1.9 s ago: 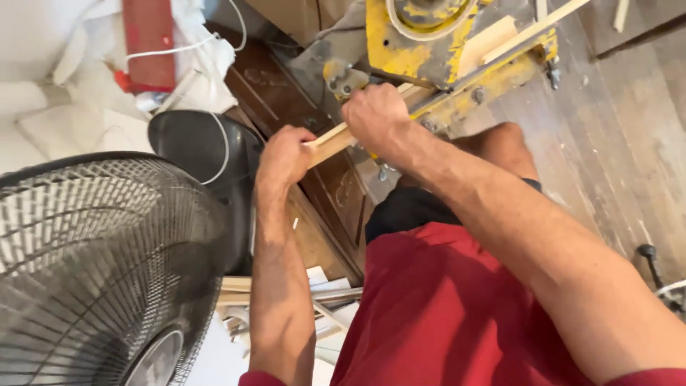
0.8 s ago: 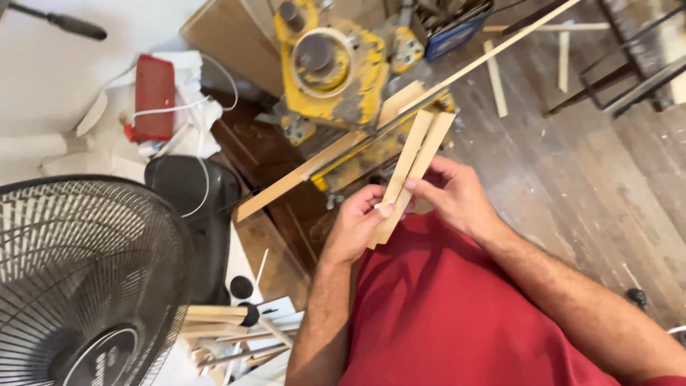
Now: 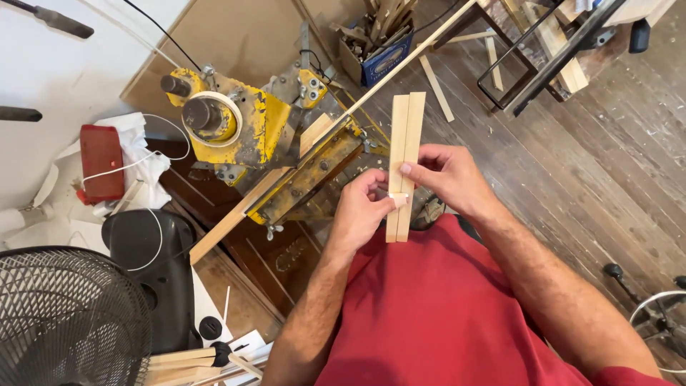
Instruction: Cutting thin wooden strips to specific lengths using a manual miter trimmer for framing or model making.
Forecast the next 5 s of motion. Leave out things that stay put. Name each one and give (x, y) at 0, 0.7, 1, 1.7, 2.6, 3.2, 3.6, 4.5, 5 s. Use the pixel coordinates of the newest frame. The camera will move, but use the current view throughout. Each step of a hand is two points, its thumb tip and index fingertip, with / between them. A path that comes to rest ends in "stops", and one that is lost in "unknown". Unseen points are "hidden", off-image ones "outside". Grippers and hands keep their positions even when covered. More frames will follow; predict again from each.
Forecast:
short mitered wooden strip: (397, 167) (391, 172) (389, 172) (389, 154) (390, 152) (390, 154) (393, 158) (372, 144) (374, 157)
short mitered wooden strip: (411, 167) (403, 171) (403, 171) (403, 153) (405, 151) (405, 153) (407, 158) (433, 152) (425, 154)
left hand: (404, 202)/(399, 186) (401, 206)/(393, 190) (401, 205)/(392, 189) (402, 170)/(397, 157) (402, 187)/(395, 171) (402, 185)/(398, 170) (404, 184)/(400, 169) (357, 158)/(376, 147) (368, 161)/(371, 148)
right hand: (399, 168)/(399, 168) (389, 174)/(390, 174) (387, 173)/(389, 173) (395, 134)/(393, 135) (392, 154)/(394, 155) (395, 153)/(392, 152) (397, 151)/(394, 150) (430, 132)/(416, 133) (427, 136)/(410, 134)

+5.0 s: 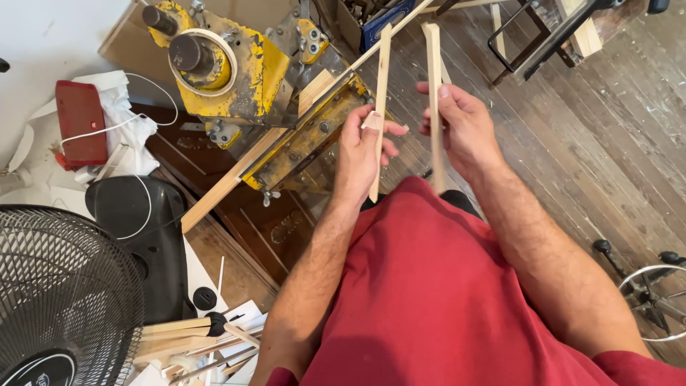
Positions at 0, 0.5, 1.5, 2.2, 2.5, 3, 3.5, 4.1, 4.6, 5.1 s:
short mitered wooden strip: (381, 113) (412, 113) (417, 139) (449, 140) (512, 116) outside outside outside outside outside
short mitered wooden strip: (436, 109) (416, 111) (423, 137) (454, 137) (520, 115) outside outside outside outside outside
left hand: (374, 116)/(378, 103) (412, 129)/(404, 119) (397, 105)/(376, 63) (441, 96)/(429, 55) (519, 63)/(507, 15) outside outside outside outside outside
right hand: (440, 88)/(420, 87) (421, 94)/(419, 89) (418, 139)/(413, 118) (449, 148)/(443, 117) (524, 163)/(514, 129) outside outside outside outside outside

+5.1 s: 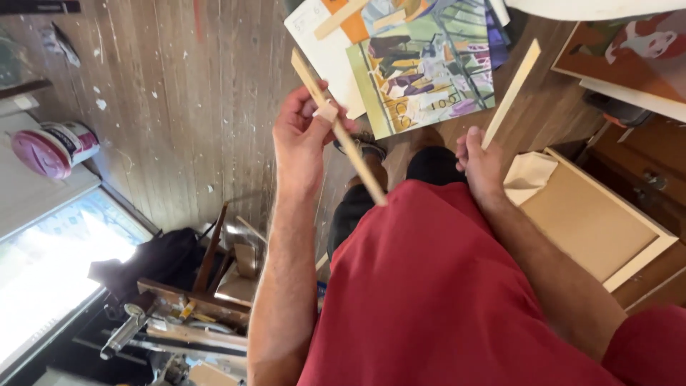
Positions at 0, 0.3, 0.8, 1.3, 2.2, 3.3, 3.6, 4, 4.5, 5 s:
short mitered wooden strip: (339, 129) (331, 142) (292, 185) (261, 213) (239, 262) (249, 271) (252, 268) (251, 265) (246, 230) (251, 212)
short mitered wooden strip: (509, 96) (422, 71) (318, 147) (288, 172) (272, 212) (284, 221) (286, 218) (286, 217) (281, 186) (283, 175)
small green and purple painting: (422, 75) (422, 75) (422, 75) (437, 79) (377, 209) (397, 214) (397, 212) (395, 211) (369, 175) (373, 155)
left hand: (332, 106)/(323, 83) (353, 120)/(345, 100) (311, 153)/(307, 147) (269, 188)/(275, 177) (248, 246)/(258, 222) (262, 254)/(270, 228) (265, 251)/(273, 226) (264, 249)/(272, 224) (252, 216)/(263, 185) (251, 185)/(254, 167)
right hand: (474, 126)/(458, 141) (413, 139)/(412, 139) (447, 121)/(444, 129) (467, 115)/(484, 103) (446, 211)/(465, 136) (473, 207)/(476, 170) (472, 206)/(475, 164) (466, 208)/(472, 155) (430, 177)/(446, 120) (421, 144)/(441, 104)

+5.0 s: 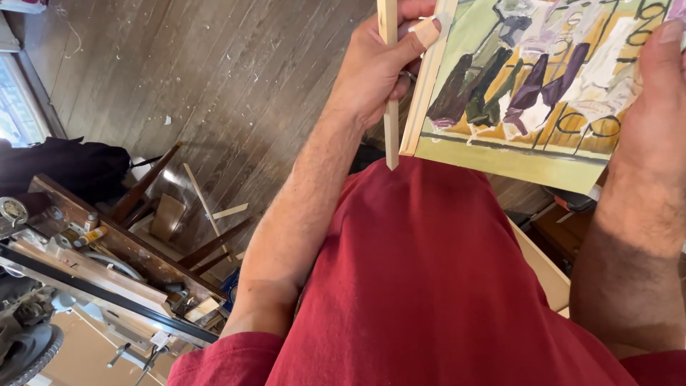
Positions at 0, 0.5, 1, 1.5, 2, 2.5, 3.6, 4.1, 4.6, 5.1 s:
short mitered wooden strip: (390, 70) (378, 59) (401, 79) outside (405, 163) (377, 227) (361, 296) (301, 303) (223, 297) (186, 368)
short mitered wooden strip: (431, 54) (422, 38) (424, 71) outside (508, 3) (508, 3) (508, 3) hidden hidden hidden
small green and purple painting: (541, 64) (584, 54) (642, 162) (663, 144) (581, 70) (537, 78) (470, 203) (470, 203) hidden hidden
left hand: (434, 27)/(435, 16) (427, 21)/(427, 8) (424, 73)/(424, 64) outside (406, 120)/(415, 127) (370, 195)/(380, 191) (367, 309)/(380, 315) (315, 324)/(319, 314) (264, 331)/(263, 318) (214, 385)/(213, 368)
right hand: (669, 31)/(661, 23) outside (676, 195)/(666, 190) (661, 183)/(658, 175) (595, 98)/(588, 91) (559, 101)/(543, 95) (360, 281)/(349, 279) (279, 232)/(270, 231) (206, 285)/(214, 290) (174, 370)/(187, 367)

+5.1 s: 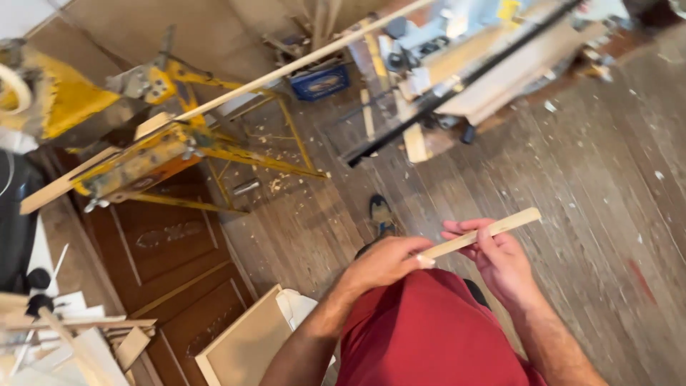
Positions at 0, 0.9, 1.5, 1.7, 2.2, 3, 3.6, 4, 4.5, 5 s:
short mitered wooden strip: (472, 238) (286, 212) (151, 232) (140, 192) (170, 122) (169, 122) (159, 120) (161, 121) (167, 122) (170, 120)
long thin wooden strip: (338, 44) (338, 44) (328, 58) (329, 49) (316, 67) (301, 69) (302, 65) stops
left hand: (430, 265)/(433, 245) (293, 232)/(292, 226) (149, 239)/(149, 226) (130, 205)/(135, 185) (162, 128)/(158, 102) (164, 130)/(157, 108) (161, 128)/(151, 105) (165, 128)/(149, 105) (168, 129)/(157, 110) (173, 131)/(157, 111)
right hand: (485, 231)/(464, 230) (277, 99)/(276, 103) (192, 88)/(218, 88) (192, 73)/(225, 80) (193, 78)/(219, 89) (174, 91)/(194, 100) (176, 98)/(194, 107) (168, 99)/(189, 107) (168, 100)/(189, 109) (173, 101)/(195, 109)

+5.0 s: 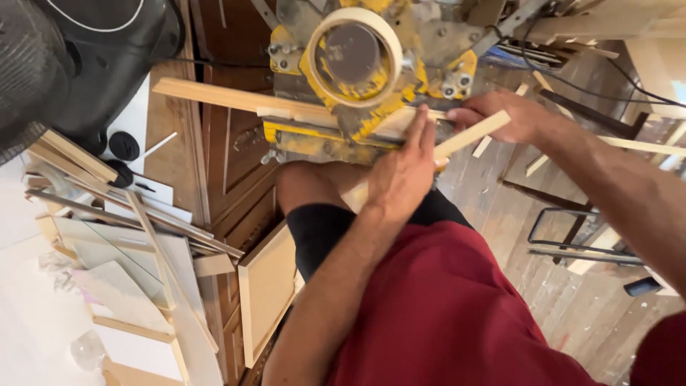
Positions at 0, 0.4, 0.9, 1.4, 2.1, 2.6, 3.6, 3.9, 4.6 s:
short mitered wooden strip: (439, 151) (430, 190) (271, 226) (294, 262) (168, 309) (172, 322) (126, 319) (250, 238) (255, 151)
long thin wooden strip: (595, 139) (618, 154) (561, 227) (481, 286) (411, 259) (388, 296) (451, 251) (462, 232) (499, 145)
left hand: (432, 165)/(430, 125) (420, 193)/(430, 159) (301, 256)/(303, 241) (299, 287)/(304, 277) (154, 316)/(179, 287) (188, 326)/(171, 309) (151, 320)/(126, 314) (248, 242)/(245, 233) (256, 162)/(254, 132)
right hand: (449, 116)/(458, 133) (475, 117)/(481, 136) (422, 198)/(445, 219) (353, 271)/(395, 279) (412, 291)/(418, 273) (335, 293)/(355, 284) (379, 249)/(391, 231) (400, 238)/(404, 210) (468, 144)/(478, 143)

